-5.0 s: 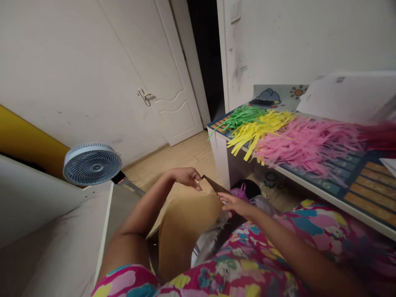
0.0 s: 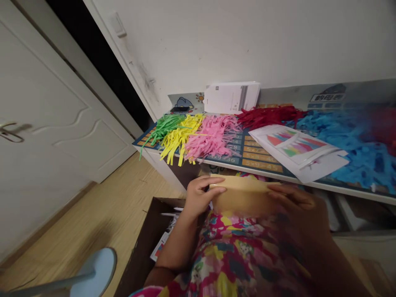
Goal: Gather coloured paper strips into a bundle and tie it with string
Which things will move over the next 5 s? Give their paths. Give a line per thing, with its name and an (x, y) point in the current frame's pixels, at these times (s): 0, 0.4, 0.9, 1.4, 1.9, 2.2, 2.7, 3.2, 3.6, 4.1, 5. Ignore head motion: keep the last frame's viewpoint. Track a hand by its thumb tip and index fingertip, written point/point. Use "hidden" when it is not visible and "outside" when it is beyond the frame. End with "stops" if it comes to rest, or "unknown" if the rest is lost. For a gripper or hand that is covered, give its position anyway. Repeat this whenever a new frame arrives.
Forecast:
brown paper envelope: (244, 196) (247, 204) (256, 216) (242, 205) (250, 213) (254, 213) (259, 207) (254, 199) (255, 209) (257, 209) (265, 205)
left hand: (227, 189)/(224, 180) (232, 191)/(228, 192) (249, 199)/(244, 202) (224, 176)/(221, 180) (231, 153)/(248, 158) (243, 184)/(241, 183) (237, 178)/(235, 184) (255, 193)/(255, 191) (251, 191)/(254, 194) (252, 190)/(251, 191) (264, 197)/(268, 195)
right hand: (269, 192)/(267, 189) (279, 193)/(275, 196) (260, 201)/(252, 208) (289, 207)/(281, 206) (275, 183)/(268, 185) (273, 183)/(267, 186) (285, 182)/(280, 186) (260, 186)/(256, 192) (264, 188)/(256, 193) (265, 191)/(267, 197) (270, 193)/(271, 202)

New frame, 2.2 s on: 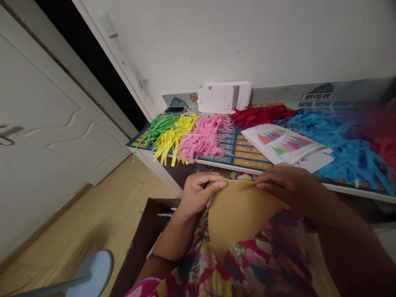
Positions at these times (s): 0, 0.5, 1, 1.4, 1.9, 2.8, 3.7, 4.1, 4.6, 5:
brown paper envelope: (239, 211) (246, 207) (238, 200) (238, 210) (240, 210) (246, 206) (244, 204) (241, 207) (249, 213) (248, 210)
left hand: (229, 183)/(228, 182) (222, 178)/(223, 183) (240, 192)/(241, 190) (237, 190)/(240, 193) (238, 189)/(238, 190) (249, 196)/(253, 193) (233, 182)/(235, 185) (234, 185)/(238, 187) (233, 184)/(234, 187) (231, 182)/(231, 184)
right hand: (257, 182)/(253, 185) (268, 181)/(266, 184) (244, 185)/(241, 191) (248, 187)/(242, 192) (250, 190)/(253, 195) (255, 192)/(256, 200) (265, 189)/(262, 192) (262, 188)/(257, 189) (273, 193)/(269, 191) (269, 187)/(267, 190)

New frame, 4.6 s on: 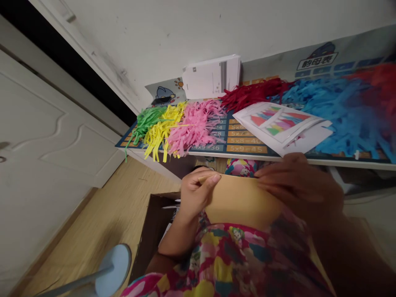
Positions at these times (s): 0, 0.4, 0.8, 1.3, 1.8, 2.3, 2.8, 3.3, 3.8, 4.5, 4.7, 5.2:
brown paper envelope: (241, 202) (239, 199) (242, 195) (248, 187) (259, 187) (245, 193) (319, 140) (389, 110) stops
white packet with colourful bunting print: (281, 126) (281, 126) (281, 126) (281, 126) (281, 126) (281, 126) (281, 126) (278, 127) (287, 119) (262, 185) (253, 183) (251, 188)
left hand: (220, 176)/(222, 179) (217, 175)/(219, 176) (216, 174)/(220, 175) (246, 167)/(246, 168) (227, 158)/(227, 158) (240, 170)/(243, 171) (253, 123)/(256, 118) (288, 117)/(298, 112) (302, 108)/(302, 100) (244, 174)/(231, 159) (245, 170)/(236, 157) (238, 174)/(226, 156)
right hand: (262, 182)/(257, 180) (258, 175)/(257, 178) (280, 171)/(271, 167) (278, 170)/(272, 160) (290, 163)/(281, 159) (273, 176)/(263, 166) outside (356, 145)/(336, 155) unknown

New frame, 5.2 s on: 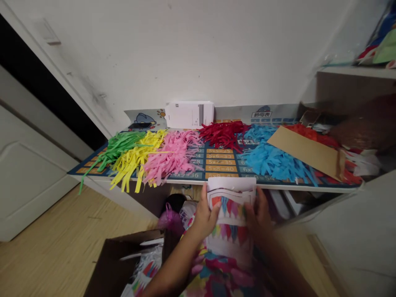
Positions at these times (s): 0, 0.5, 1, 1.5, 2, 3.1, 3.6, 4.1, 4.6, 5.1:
left hand: (218, 203)/(207, 185) (212, 205)/(212, 189) (215, 201)/(213, 189) (211, 193)/(215, 195) (215, 191)/(216, 190) (217, 192)/(223, 192) (227, 191)/(227, 190) (229, 192)/(227, 191) (231, 194)/(227, 191) (222, 203)/(225, 197)
right hand: (246, 203)/(252, 188) (240, 206)/(253, 189) (248, 207)/(256, 195) (251, 204)/(250, 203) (249, 196)/(254, 183) (245, 193)/(246, 196) (245, 194)/(240, 194) (242, 192)/(239, 193) (243, 191)/(243, 196) (247, 203)/(239, 198)

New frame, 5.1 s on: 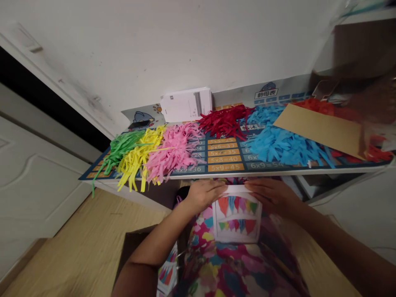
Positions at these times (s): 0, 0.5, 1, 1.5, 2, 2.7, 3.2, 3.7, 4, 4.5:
white packet with colourful bunting print: (237, 214) (239, 216) (241, 219) (242, 218) (244, 218) (244, 219) (230, 217) (218, 223) (223, 220) (232, 219)
left hand: (225, 197)/(228, 190) (228, 200)/(228, 190) (243, 211)/(237, 194) (240, 209)/(235, 197) (235, 205)/(244, 195) (242, 210)/(242, 205) (233, 208)/(224, 191) (224, 215)/(207, 194) (221, 214)/(219, 207) (227, 217)/(224, 202)
right hand: (253, 194)/(243, 189) (253, 196)/(248, 188) (250, 203)/(243, 194) (249, 204)/(241, 197) (250, 202)/(239, 198) (248, 207)/(241, 203) (236, 207)/(234, 204) (226, 214)/(223, 207) stops

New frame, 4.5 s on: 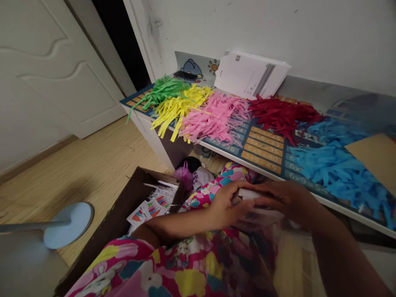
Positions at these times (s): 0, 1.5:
right hand: (253, 200)/(245, 191) (266, 198)/(259, 192)

